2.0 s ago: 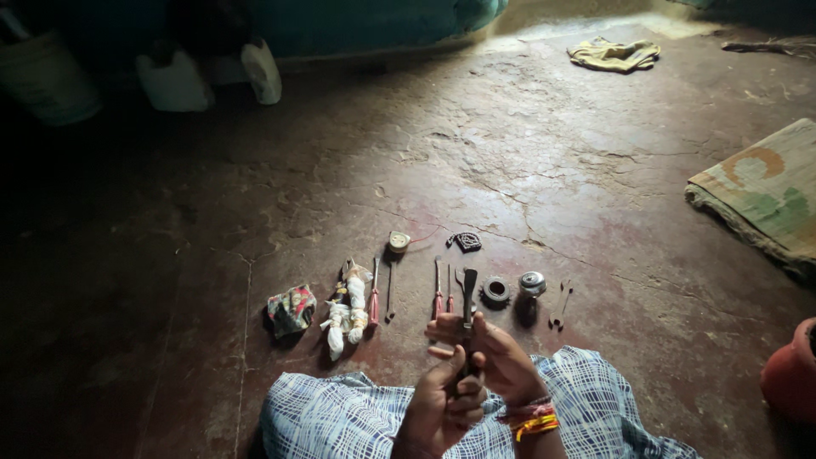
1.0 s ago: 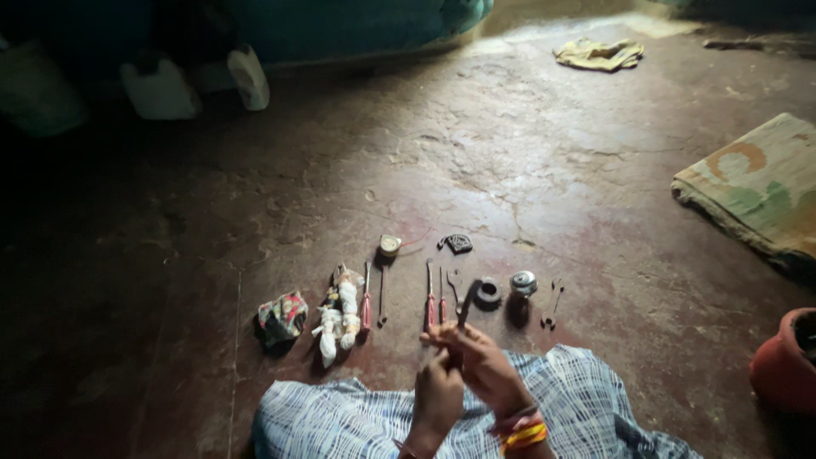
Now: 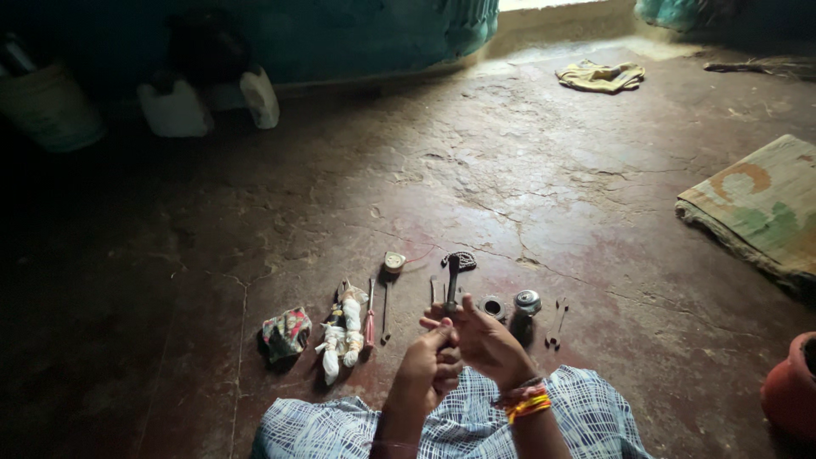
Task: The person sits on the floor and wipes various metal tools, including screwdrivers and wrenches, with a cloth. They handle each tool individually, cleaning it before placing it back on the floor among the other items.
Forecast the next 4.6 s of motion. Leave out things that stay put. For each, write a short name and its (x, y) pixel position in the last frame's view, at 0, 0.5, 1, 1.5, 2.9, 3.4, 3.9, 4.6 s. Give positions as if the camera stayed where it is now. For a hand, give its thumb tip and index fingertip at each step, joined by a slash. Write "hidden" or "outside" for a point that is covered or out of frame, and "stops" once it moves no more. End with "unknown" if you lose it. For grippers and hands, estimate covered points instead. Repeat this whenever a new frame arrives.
dark curved metal lever tool: (450, 310) (451, 314) (458, 314) (450, 316) (441, 330) (447, 330) stops
left hand: (446, 325)/(456, 341) (447, 325)/(458, 344) (446, 336)/(459, 349) (445, 341)/(459, 345) (440, 353)/(450, 357) stops
right hand: (467, 300)/(434, 310) (461, 309)/(439, 316) (470, 304)/(449, 308) (469, 305)/(436, 315) (452, 320)/(434, 324) (461, 316)/(436, 321) (469, 315)/(433, 320) (468, 321)/(433, 326)

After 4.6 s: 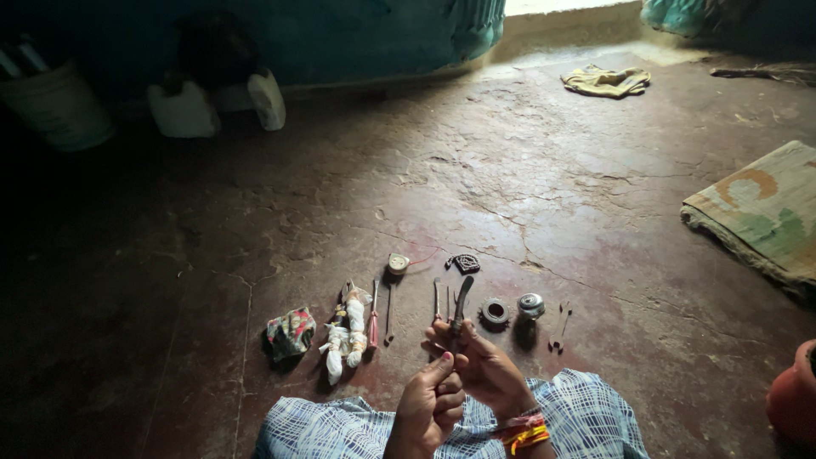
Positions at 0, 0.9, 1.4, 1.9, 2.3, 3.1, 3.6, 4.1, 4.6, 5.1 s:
right hand: (471, 322)/(436, 327) (466, 328)/(445, 334) (467, 326)/(434, 336) (460, 330)/(443, 339) (467, 326)/(431, 336) (467, 328)/(433, 334) (458, 333)/(441, 343) (467, 331)/(435, 342) (466, 332)/(435, 340) (461, 336)/(444, 344)

